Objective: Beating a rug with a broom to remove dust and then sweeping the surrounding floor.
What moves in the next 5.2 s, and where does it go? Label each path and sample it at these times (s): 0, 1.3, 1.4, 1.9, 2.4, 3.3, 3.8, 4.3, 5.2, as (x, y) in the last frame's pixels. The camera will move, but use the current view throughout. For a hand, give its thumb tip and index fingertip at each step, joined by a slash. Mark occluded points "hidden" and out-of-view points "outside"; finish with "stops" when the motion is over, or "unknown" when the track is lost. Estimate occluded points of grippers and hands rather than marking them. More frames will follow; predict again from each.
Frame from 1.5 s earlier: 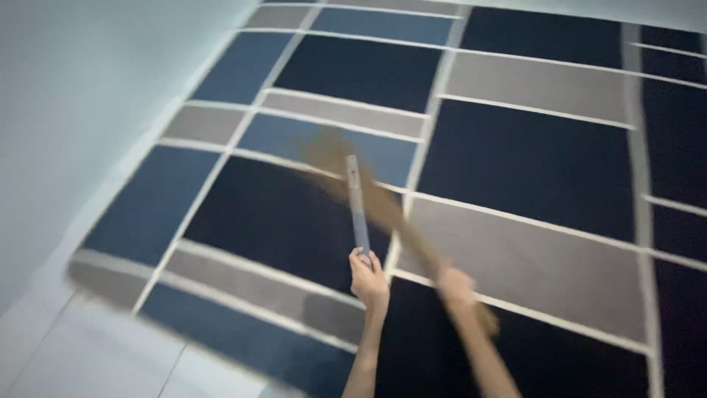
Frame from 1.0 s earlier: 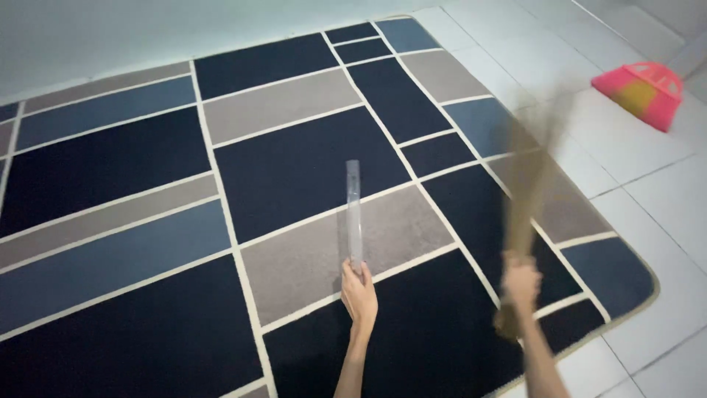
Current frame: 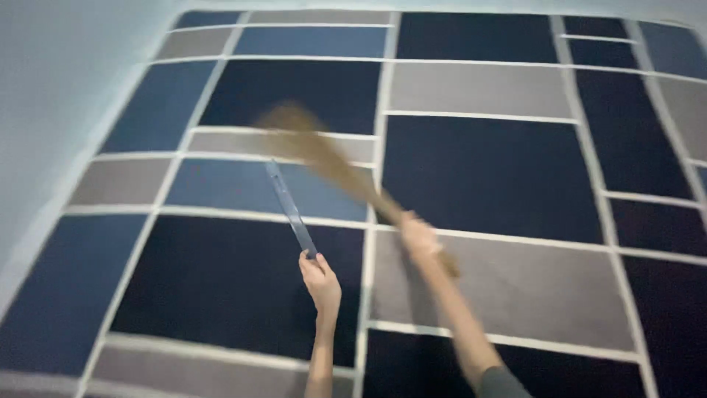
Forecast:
brown stick broom: (362, 188) (463, 243) (593, 279) (525, 265) (375, 269) (337, 265) outside (578, 199) (565, 139)
clear plastic ruler: (292, 210) (359, 226) (400, 224) (532, 246) (410, 235) (345, 252) (431, 235) (459, 160) (412, 70)
left hand: (318, 257)/(305, 252) (377, 281)/(361, 270) (406, 281)/(390, 267) (519, 322)/(500, 297) (428, 298)/(409, 282) (374, 303)/(354, 292) (436, 291)/(421, 276) (458, 224)/(441, 207) (415, 115)/(403, 112)
right hand: (409, 228)/(414, 228) (505, 317)/(511, 324) (599, 346)/(607, 355) (526, 355)/(532, 352) (477, 346)/(482, 354) (397, 319)/(408, 303) outside (568, 268)/(573, 276) (567, 177)/(575, 184)

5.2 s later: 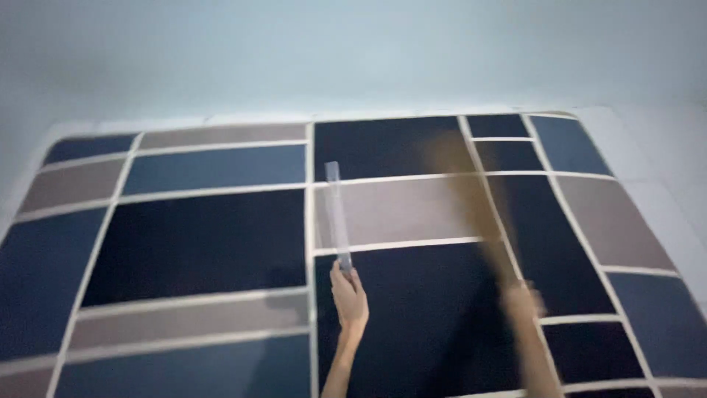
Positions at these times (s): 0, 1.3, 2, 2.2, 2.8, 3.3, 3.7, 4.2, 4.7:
brown stick broom: (494, 243) (534, 227) (594, 211) (432, 226) (565, 278) (461, 200) (586, 216) (326, 260) outside
clear plastic ruler: (339, 217) (459, 173) (514, 167) (530, 165) (549, 190) (509, 184) (495, 189) (382, 211) (526, 291)
left hand: (349, 269)/(337, 260) (461, 221)/(443, 210) (511, 218)/(494, 209) (528, 219)/(511, 208) (542, 238)/(523, 224) (513, 238)/(498, 225) (496, 238)/(482, 228) (397, 265)/(381, 257) (509, 363)/(492, 338)
right hand: (503, 285)/(511, 288) (533, 262)/(537, 270) (575, 234)/(580, 243) (507, 292)/(510, 292) (562, 322)/(563, 330) (517, 245)/(524, 245) (575, 263)/(576, 264) (422, 284)/(426, 281) outside

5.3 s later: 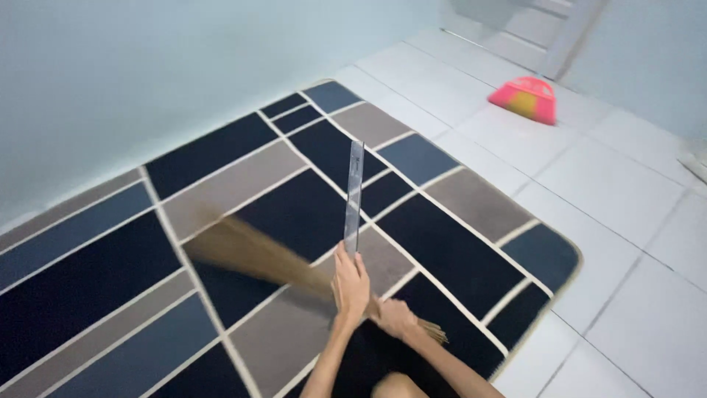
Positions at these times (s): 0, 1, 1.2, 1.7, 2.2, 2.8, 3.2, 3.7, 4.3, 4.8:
brown stick broom: (309, 279) outside outside (403, 241) outside (428, 307) (574, 347) (391, 387) (438, 353) (401, 288)
clear plastic ruler: (353, 199) (233, 320) outside (230, 378) outside (391, 281) (425, 276) (401, 267) (448, 269) (373, 276)
left hand: (355, 256)/(340, 245) (259, 385)/(238, 374) outside outside outside (386, 340)/(371, 323) (416, 330)/(405, 313) (393, 324)/(381, 307) (428, 322)/(417, 303) (372, 340)/(357, 325)
right hand: (369, 314)/(374, 298) outside outside (412, 283)/(420, 287) outside (534, 355)/(546, 366) outside outside (561, 395)/outside (437, 363)/(442, 357)

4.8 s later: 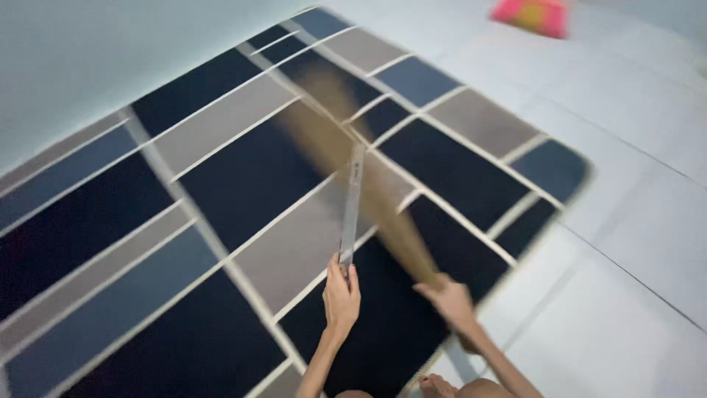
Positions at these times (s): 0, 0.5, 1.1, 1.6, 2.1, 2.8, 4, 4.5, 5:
brown stick broom: (387, 221) (303, 309) (374, 239) (482, 203) (227, 319) (201, 221) (267, 131) (278, 120) (360, 108)
clear plastic ruler: (352, 205) (264, 259) (317, 219) (305, 210) (215, 277) (145, 243) (252, 76) (279, 56) (304, 64)
left hand: (352, 267)/(338, 254) (288, 317)/(270, 310) (326, 272)/(308, 264) (319, 262)/(302, 256) (251, 316)/(235, 315) (189, 274)/(180, 276) (263, 112)/(254, 110) (288, 91)/(279, 90) (307, 100)/(300, 100)
right hand: (423, 291)/(429, 285) (372, 298)/(377, 288) (444, 278)/(452, 273) (484, 250)/(488, 258) (308, 288)/(311, 283) (253, 246)/(261, 246) (315, 140)/(320, 138) (328, 130)/(339, 135) (385, 131)/(387, 148)

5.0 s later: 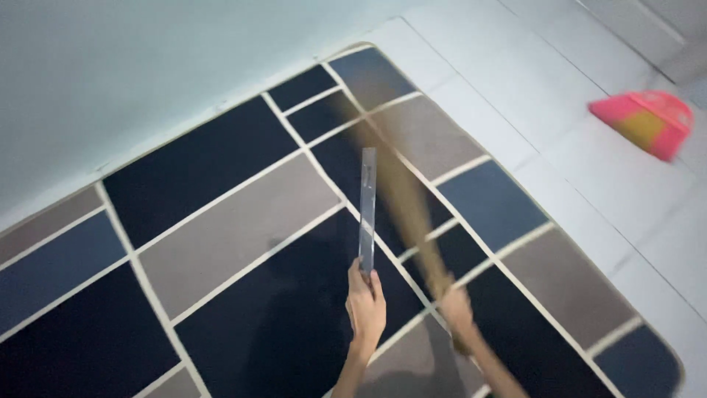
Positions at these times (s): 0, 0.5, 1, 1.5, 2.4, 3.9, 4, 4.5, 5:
brown stick broom: (415, 227) (516, 319) (556, 390) outside outside outside outside (552, 349) outside
clear plastic ruler: (368, 210) (400, 288) (494, 353) outside outside outside outside outside outside
left hand: (371, 275)/(357, 262) (406, 361)/(390, 339) outside outside outside outside outside outside outside
right hand: (447, 275)/(444, 290) (518, 372)/(520, 377) outside outside outside outside outside (537, 381)/(549, 397) outside

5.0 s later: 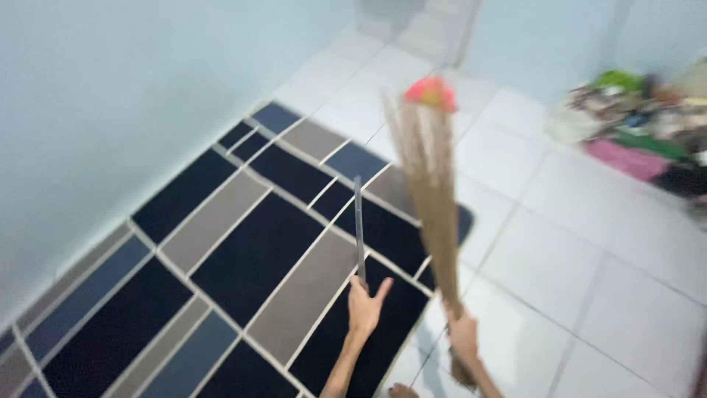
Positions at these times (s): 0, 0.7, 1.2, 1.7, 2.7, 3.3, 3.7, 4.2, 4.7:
brown stick broom: (442, 243) (565, 110) (681, 18) outside outside outside outside outside outside
clear plastic ruler: (360, 232) (548, 45) hidden hidden outside outside outside outside outside
left hand: (387, 279)/(364, 284) (604, 144)/(562, 139) outside/(703, 33) outside outside outside outside outside outside
right hand: (445, 303)/(446, 309) (540, 278)/(555, 267) (646, 253)/(647, 248) outside outside outside outside outside outside

